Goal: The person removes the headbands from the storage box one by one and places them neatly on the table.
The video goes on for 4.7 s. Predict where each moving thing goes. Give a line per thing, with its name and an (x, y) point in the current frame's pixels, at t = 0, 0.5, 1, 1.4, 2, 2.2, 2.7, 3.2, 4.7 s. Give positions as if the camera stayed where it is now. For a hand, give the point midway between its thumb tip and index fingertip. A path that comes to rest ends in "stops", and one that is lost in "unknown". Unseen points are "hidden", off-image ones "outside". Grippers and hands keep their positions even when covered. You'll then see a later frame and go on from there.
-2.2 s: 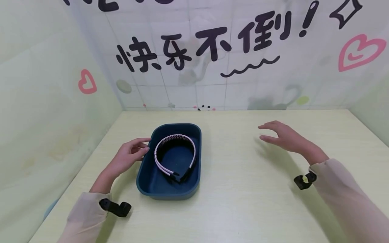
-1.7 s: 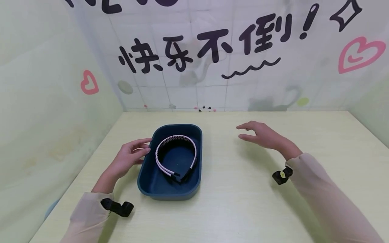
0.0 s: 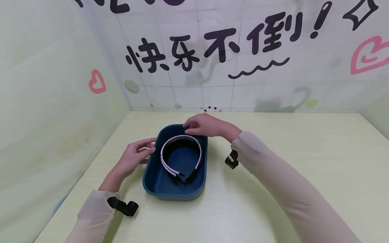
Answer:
pale pink toothed headband: (181, 136) (181, 136) (181, 136) (181, 137) (181, 137) (181, 136) (182, 133) (186, 128) (224, 118)
right hand: (179, 130) (170, 133) (168, 136) (171, 137) (172, 137) (172, 137) (173, 133) (176, 128) (216, 118)

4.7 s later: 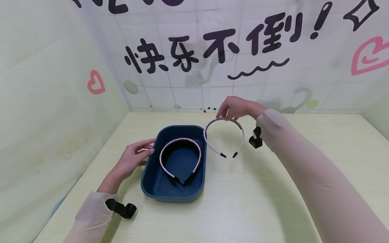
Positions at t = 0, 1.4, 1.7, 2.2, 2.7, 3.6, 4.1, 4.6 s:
pale pink toothed headband: (224, 119) (226, 128) (225, 129) (225, 129) (229, 130) stops
right hand: (215, 119) (221, 127) (221, 129) (221, 129) (216, 125) (197, 127) (189, 131) (182, 132)

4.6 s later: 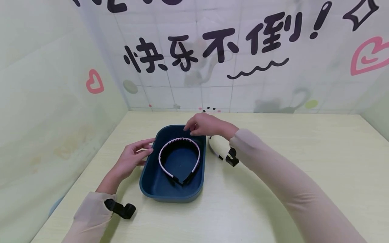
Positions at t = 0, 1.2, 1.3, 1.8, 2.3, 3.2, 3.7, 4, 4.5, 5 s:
pale pink toothed headband: (179, 139) (179, 139) (179, 139) (180, 138) (179, 138) (181, 134) (183, 130) (185, 131) (194, 131) (206, 130)
right hand: (181, 132) (165, 137) (165, 138) (164, 139) (167, 140) (168, 135) (168, 132) (170, 133) (177, 133) (188, 132)

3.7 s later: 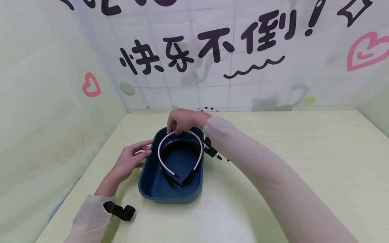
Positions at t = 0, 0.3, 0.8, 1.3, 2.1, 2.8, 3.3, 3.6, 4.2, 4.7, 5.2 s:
pale pink toothed headband: (181, 131) (183, 132) (191, 131) (204, 130) (223, 128) (237, 125) (244, 126) (249, 126) (255, 125) (260, 127) (261, 127)
right hand: (166, 133) (168, 134) (174, 134) (186, 133) (206, 128) (223, 125) (231, 125) (235, 126) (242, 125) (247, 126) (248, 127)

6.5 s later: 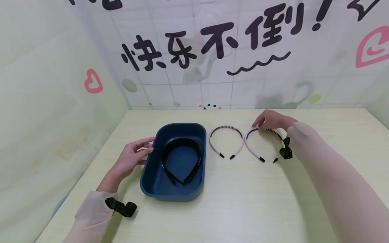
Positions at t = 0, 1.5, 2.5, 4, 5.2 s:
right hand: (249, 128) (220, 124) (187, 134) (160, 138) (165, 139)

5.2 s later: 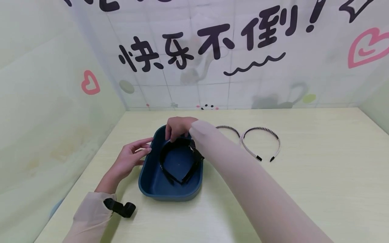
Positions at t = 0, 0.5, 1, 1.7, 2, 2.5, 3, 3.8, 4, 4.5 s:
black toothed headband: (179, 140) (179, 140) (179, 138) (180, 134) (181, 130) (188, 126) (200, 126) (224, 126) (227, 124) (240, 124)
right hand: (163, 140) (165, 141) (165, 139) (165, 134) (166, 131) (171, 129) (181, 129) (205, 126) (209, 126) (222, 125)

